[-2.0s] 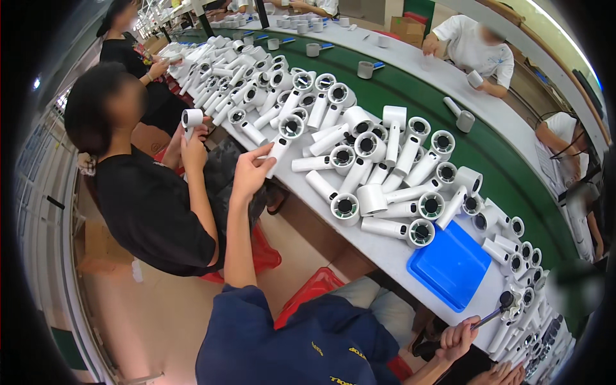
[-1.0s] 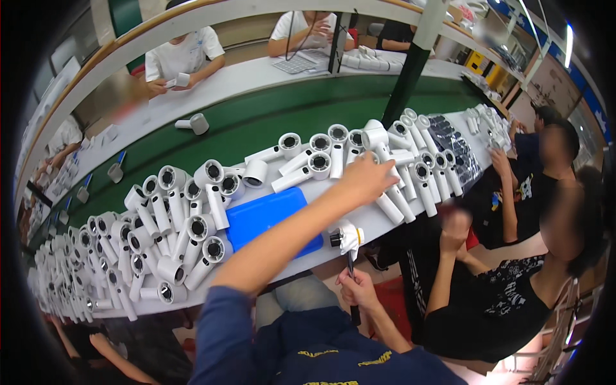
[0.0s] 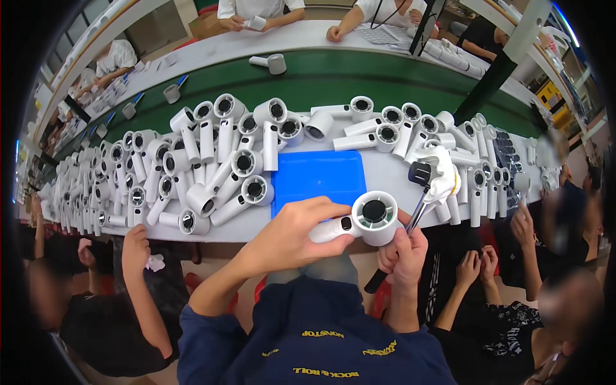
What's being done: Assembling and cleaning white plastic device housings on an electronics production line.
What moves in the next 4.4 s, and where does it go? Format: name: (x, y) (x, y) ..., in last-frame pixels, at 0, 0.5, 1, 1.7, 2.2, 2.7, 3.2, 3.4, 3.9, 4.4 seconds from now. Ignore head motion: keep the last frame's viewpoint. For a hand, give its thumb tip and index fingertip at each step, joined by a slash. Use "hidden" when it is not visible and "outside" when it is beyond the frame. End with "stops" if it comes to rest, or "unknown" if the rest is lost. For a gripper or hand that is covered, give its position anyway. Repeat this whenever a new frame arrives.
mallet with cloth-wrapped head: (425, 200) (434, 196) (433, 189) (442, 188) (415, 184) (445, 192) (437, 196) (421, 189) (405, 169) (388, 185)
white handheld fan housing: (356, 221) (369, 189) (374, 187) (374, 188) (371, 187) (370, 189) (360, 222) (346, 222) (170, 207) hidden
left hand: (347, 242)/(351, 213) (359, 202)/(364, 184) (362, 198)/(367, 180) (362, 201)/(368, 182) (360, 200)/(368, 181) (358, 202)/(363, 182) (341, 226)/(352, 198) (332, 231)/(342, 201) (179, 224)/(169, 217) (140, 213)/(129, 211)
right hand: (399, 227)/(388, 207) (436, 217)/(413, 222) (435, 211)/(428, 235) (431, 216)/(431, 234) (427, 203)/(425, 228) (437, 218)/(418, 224) (396, 234)/(393, 202) (388, 230)/(383, 199) (400, 190)/(386, 192) (375, 214)/(368, 214)

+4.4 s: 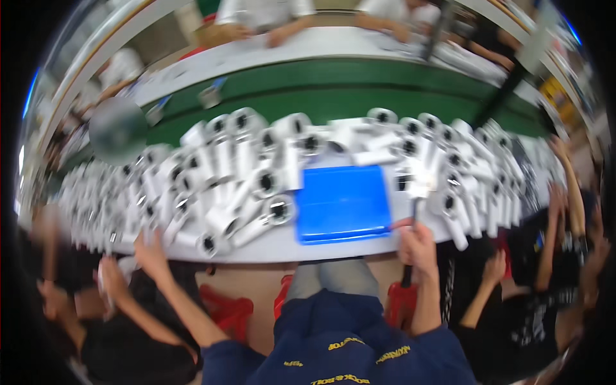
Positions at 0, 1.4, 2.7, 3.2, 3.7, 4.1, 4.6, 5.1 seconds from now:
mallet with cloth-wrapped head: (416, 200) (437, 209) (466, 187) (452, 185) (438, 208) (451, 205) (465, 193) (459, 208)
white handheld fan housing: hidden (401, 199) (408, 198) (401, 199) (400, 198) (400, 199) (398, 203) (389, 229)
left hand: (158, 227)/(147, 225) (392, 209)/(395, 191) (398, 211)/(403, 191) (392, 210)/(396, 191) (392, 209)/(399, 190) (390, 208)/(396, 189) (386, 217)/(392, 198) (375, 241)/(387, 217)
right hand: (404, 230)/(396, 229) (444, 230)/(431, 245) (459, 220)/(460, 239) (459, 204)/(461, 230) (440, 226)/(443, 245) (453, 227)/(449, 248) (448, 219)/(445, 205) (425, 244)/(423, 214)

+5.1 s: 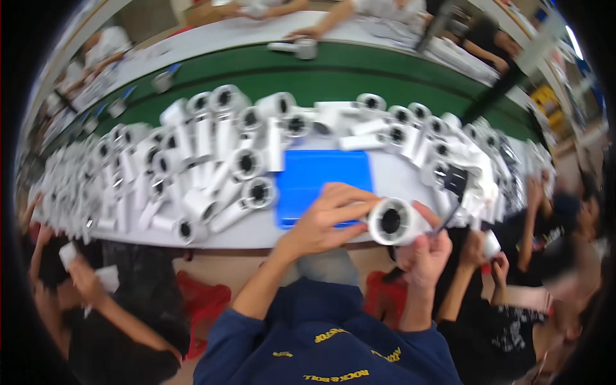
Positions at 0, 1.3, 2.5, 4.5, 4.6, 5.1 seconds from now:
mallet with cloth-wrapped head: (454, 204) (411, 255) (432, 205) (469, 174) (434, 194) (459, 192)
white handheld fan housing: hidden (463, 197) (398, 186) (390, 183) (391, 182) (397, 184)
left hand: (365, 229)/(381, 206) (357, 172)/(388, 155) (387, 196)/(387, 179) (390, 197)/(394, 179) (387, 198)/(391, 178) (384, 200)/(386, 181)
right hand: (418, 237)/(416, 206) (389, 277)/(383, 278) (435, 227)/(426, 243) (452, 211)/(457, 223) (442, 213)/(445, 230) (451, 215)/(437, 223)

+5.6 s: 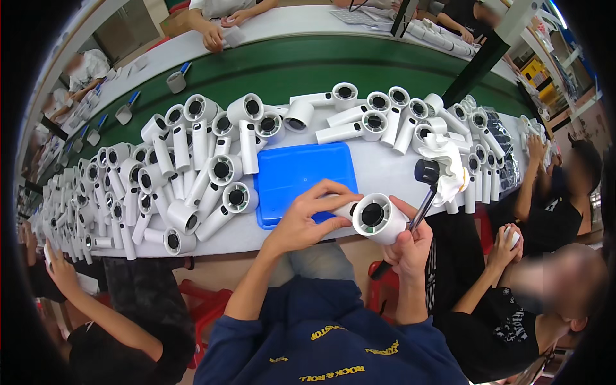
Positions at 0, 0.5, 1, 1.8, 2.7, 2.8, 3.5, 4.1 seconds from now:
mallet with cloth-wrapped head: (431, 193) (447, 178) (370, 203) (401, 148) (391, 155) (385, 154) (404, 252) (436, 209)
white handheld fan housing: (364, 214) (394, 227) (331, 263) (96, 234) hidden hidden hidden hidden
white handheld fan housing: hidden hidden hidden hidden hidden hidden (445, 177) (386, 192)
left hand: (348, 224)/(359, 199) (344, 255)/(355, 229) (307, 291)/(319, 269) (103, 231)/(107, 242) (106, 235)/(103, 238) (104, 240)/(100, 245) (441, 201)/(450, 192) (378, 213)/(378, 187)
right hand: (403, 232)/(390, 200) (430, 223)/(417, 208) (358, 262)/(345, 229) (394, 178)/(387, 177) (383, 188)/(380, 187) (379, 188)/(377, 188) (394, 275)/(385, 287) (416, 227)/(409, 218)

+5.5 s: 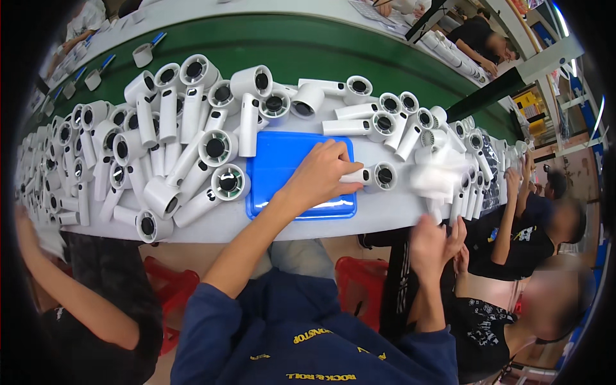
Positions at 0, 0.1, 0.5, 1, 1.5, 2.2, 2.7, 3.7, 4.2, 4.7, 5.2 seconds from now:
mallet with cloth-wrapped head: (435, 194) (407, 193) (433, 184) (410, 177) (454, 179) (418, 195) (433, 217) (435, 219) (371, 199) (381, 174) (348, 211)
white handheld fan housing: (369, 176) (366, 176) (368, 177) (369, 176) (372, 176) (362, 205) (350, 244) (346, 252) (315, 265) (85, 203) hidden
left hand: (356, 187)/(360, 168) (356, 189)/(359, 170) (356, 188)/(361, 169) (357, 188)/(362, 169) (356, 187)/(360, 168) (345, 221)/(355, 193) (289, 240)/(312, 225) (299, 248)/(314, 233) (293, 287)/(302, 262) (88, 222)/(84, 214) (94, 216)/(89, 210)
right hand: (434, 222)/(445, 218) (431, 218)/(440, 224) (427, 214)/(424, 228) (418, 199)/(418, 216) (438, 205)/(432, 226) (394, 226)/(388, 193) (399, 255)/(384, 214) (395, 263)/(380, 222) (353, 234)/(336, 216) (360, 206)/(349, 204) (335, 239)/(323, 235)

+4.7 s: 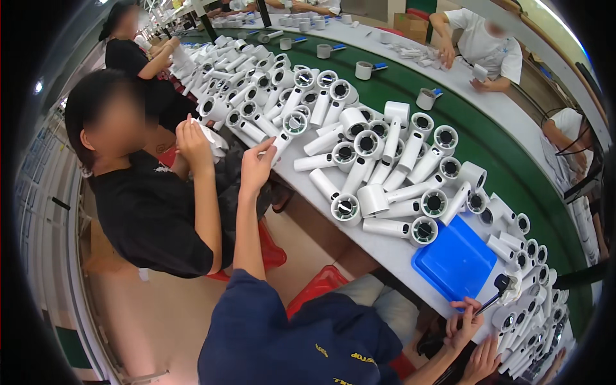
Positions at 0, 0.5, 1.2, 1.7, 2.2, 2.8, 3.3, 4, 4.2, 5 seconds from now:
mallet with cloth-wrapped head: (500, 295) (464, 305) outside (480, 345) (503, 313) (528, 329) (509, 311) (530, 317) (499, 318) (524, 327)
white handheld fan housing: hidden (505, 331) (499, 330) (491, 292) (491, 290) (492, 291) (492, 290) (492, 290) (491, 288) (484, 305)
left hand: (276, 149)/(275, 141) (279, 150)/(278, 142) (481, 363)/(497, 343) (467, 290)/(489, 280) (478, 292)/(489, 282) (478, 294)/(491, 284) unknown
right hand: (472, 307)/(467, 301) (443, 317)/(438, 309) outside (471, 359)/(456, 350) (494, 331)/(481, 342) (509, 345)/(493, 355) (503, 330)/(495, 344) (515, 336)/(498, 351) (492, 335)/(483, 347) (492, 335)/(503, 315)

